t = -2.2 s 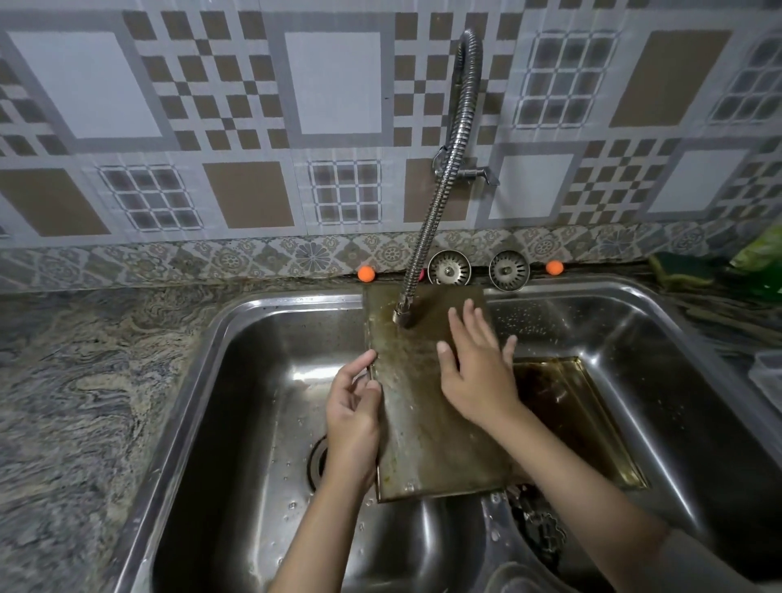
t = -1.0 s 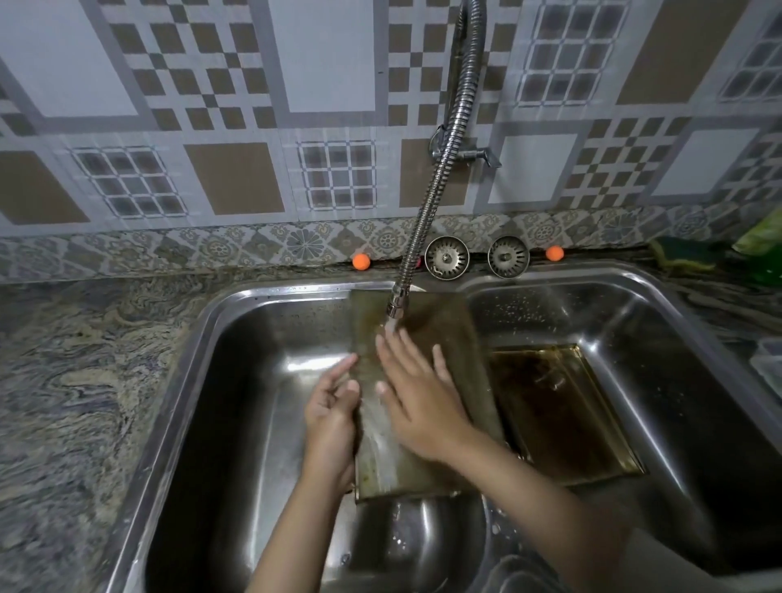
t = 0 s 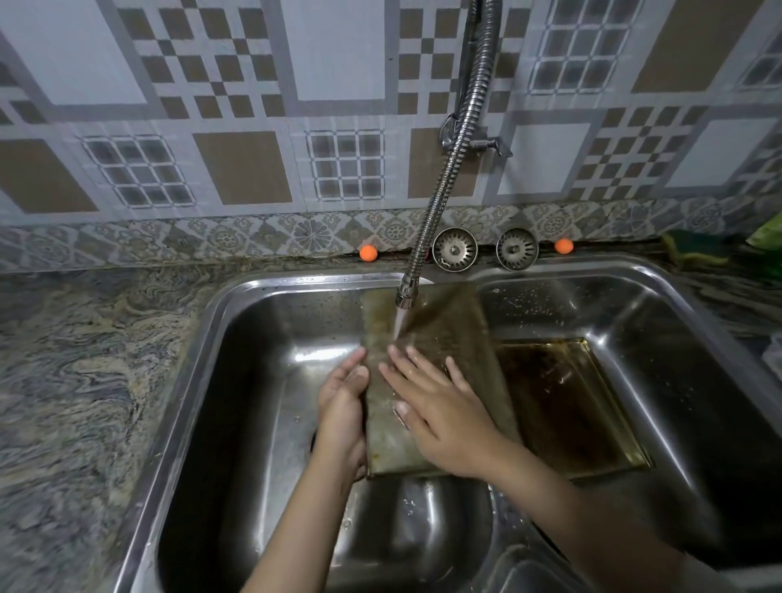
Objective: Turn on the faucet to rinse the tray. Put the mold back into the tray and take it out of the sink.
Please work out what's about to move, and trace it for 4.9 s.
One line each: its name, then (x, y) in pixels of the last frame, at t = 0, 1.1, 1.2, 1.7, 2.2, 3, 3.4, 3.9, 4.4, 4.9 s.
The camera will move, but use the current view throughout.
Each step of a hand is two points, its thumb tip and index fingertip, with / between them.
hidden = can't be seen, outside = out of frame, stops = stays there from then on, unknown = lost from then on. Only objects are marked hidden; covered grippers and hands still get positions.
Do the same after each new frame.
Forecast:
brass-colored metal baking tray: (434, 377) (538, 370) (588, 352) (602, 402) (599, 396) stops
chrome faucet lever handle: (501, 148) (501, 148) (501, 148) (501, 148) (501, 148) (499, 147) (499, 120) (501, 116) (496, 123) (496, 123)
left hand: (368, 375)/(370, 351) (455, 372)/(461, 354) (482, 369)/(484, 357) (511, 395)/(479, 364) (512, 398)/(482, 366) (446, 200)/(468, 168) (457, 199)/(471, 164) (454, 201)/(467, 164) (556, 326)/(561, 308) (559, 441)/(553, 465)
right hand: (400, 401)/(382, 357) (661, 381)/(634, 355) (719, 357)/(695, 329) (578, 439)/(559, 400) (539, 469)/(522, 420) (517, 163)/(501, 153) (520, 103)/(502, 104) (523, 113)/(515, 96) (599, 352)/(587, 342) (595, 546)/(553, 483)

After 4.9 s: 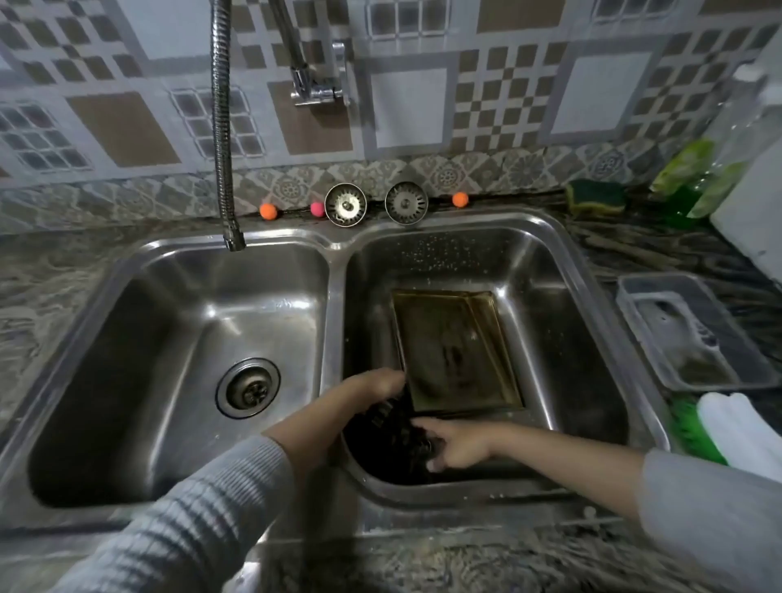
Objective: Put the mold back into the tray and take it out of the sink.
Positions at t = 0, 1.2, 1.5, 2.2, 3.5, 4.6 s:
brass-colored metal baking tray: (450, 350) (450, 350) (450, 350) (450, 350) (450, 350) (463, 332)
bunch of metal cookie cutter molds: (406, 434) (416, 451) (417, 450) (438, 383) (461, 361) (467, 358)
left hand: (413, 379)/(410, 401) (404, 462)/(401, 462) (402, 470)/(405, 456) (446, 415)/(433, 360) (451, 356)/(419, 323) (447, 408)/(416, 329)
right hand: (428, 468)/(415, 419) (414, 476)/(424, 428) (416, 482)/(416, 425) (444, 420)/(427, 376) (477, 333)/(491, 339) (468, 389)/(487, 338)

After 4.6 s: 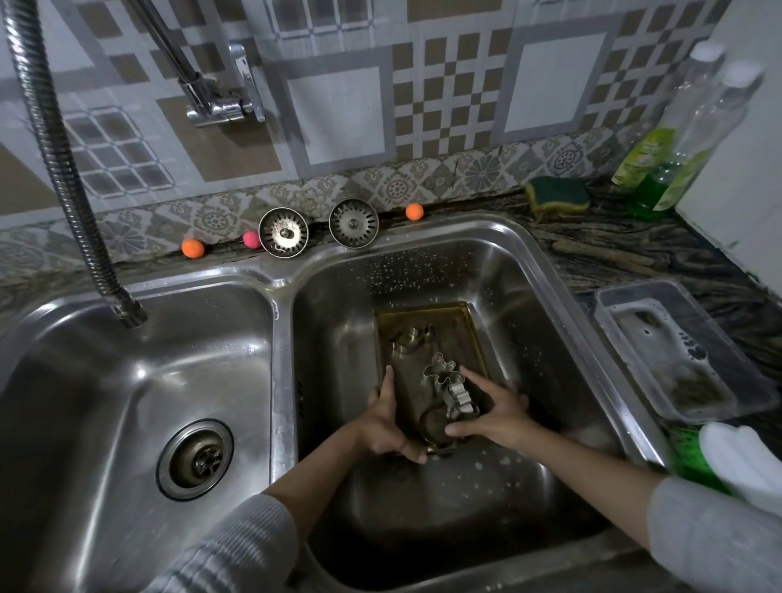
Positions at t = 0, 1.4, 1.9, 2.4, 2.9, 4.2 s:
brass-colored metal baking tray: (434, 373) (430, 260) (412, 247) (413, 249) (408, 258) (407, 256)
bunch of metal cookie cutter molds: (442, 389) (445, 291) (431, 283) (436, 289) (429, 295) (425, 298)
left hand: (426, 457)/(382, 364) (428, 376)/(378, 248) (420, 366)/(358, 239) (421, 369)/(356, 245) (413, 373)/(348, 250) (413, 379)/(379, 259)
right hand: (447, 432)/(461, 365) (452, 361)/(459, 266) (439, 353)/(443, 259) (437, 359)/(444, 263) (434, 360)/(441, 291) (432, 352)/(444, 284)

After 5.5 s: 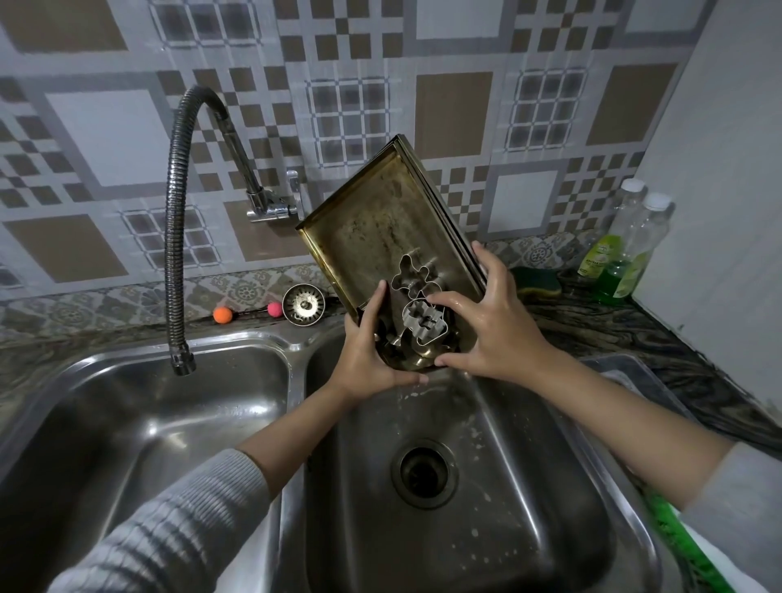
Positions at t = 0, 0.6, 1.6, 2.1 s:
brass-colored metal baking tray: (393, 253) (417, 284) (171, 496) outside
bunch of metal cookie cutter molds: (418, 315) (433, 329) (178, 518) outside
left hand: (430, 379)/(382, 281) (429, 405)/(388, 290) outside/(107, 485) outside
right hand: (432, 362)/(430, 298) (441, 382)/(446, 314) outside/(208, 503) outside

